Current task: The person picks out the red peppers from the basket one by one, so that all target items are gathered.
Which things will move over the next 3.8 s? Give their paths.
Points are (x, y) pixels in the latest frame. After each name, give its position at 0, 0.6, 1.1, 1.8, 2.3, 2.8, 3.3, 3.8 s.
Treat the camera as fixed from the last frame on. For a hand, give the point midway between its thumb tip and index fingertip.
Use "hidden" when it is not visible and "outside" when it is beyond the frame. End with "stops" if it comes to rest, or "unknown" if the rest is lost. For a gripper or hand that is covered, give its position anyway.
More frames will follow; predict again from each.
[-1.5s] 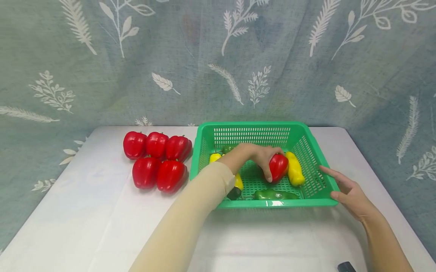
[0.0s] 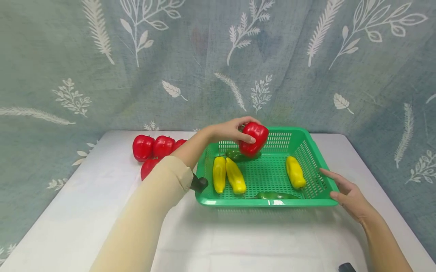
red bell pepper: (253, 139) (230, 133) (203, 131) (161, 141) (136, 152) (124, 165) (125, 174) (127, 175)
left hand: (249, 134) (223, 126) (195, 125) (154, 135) (128, 143) (117, 156) (119, 165) (121, 165)

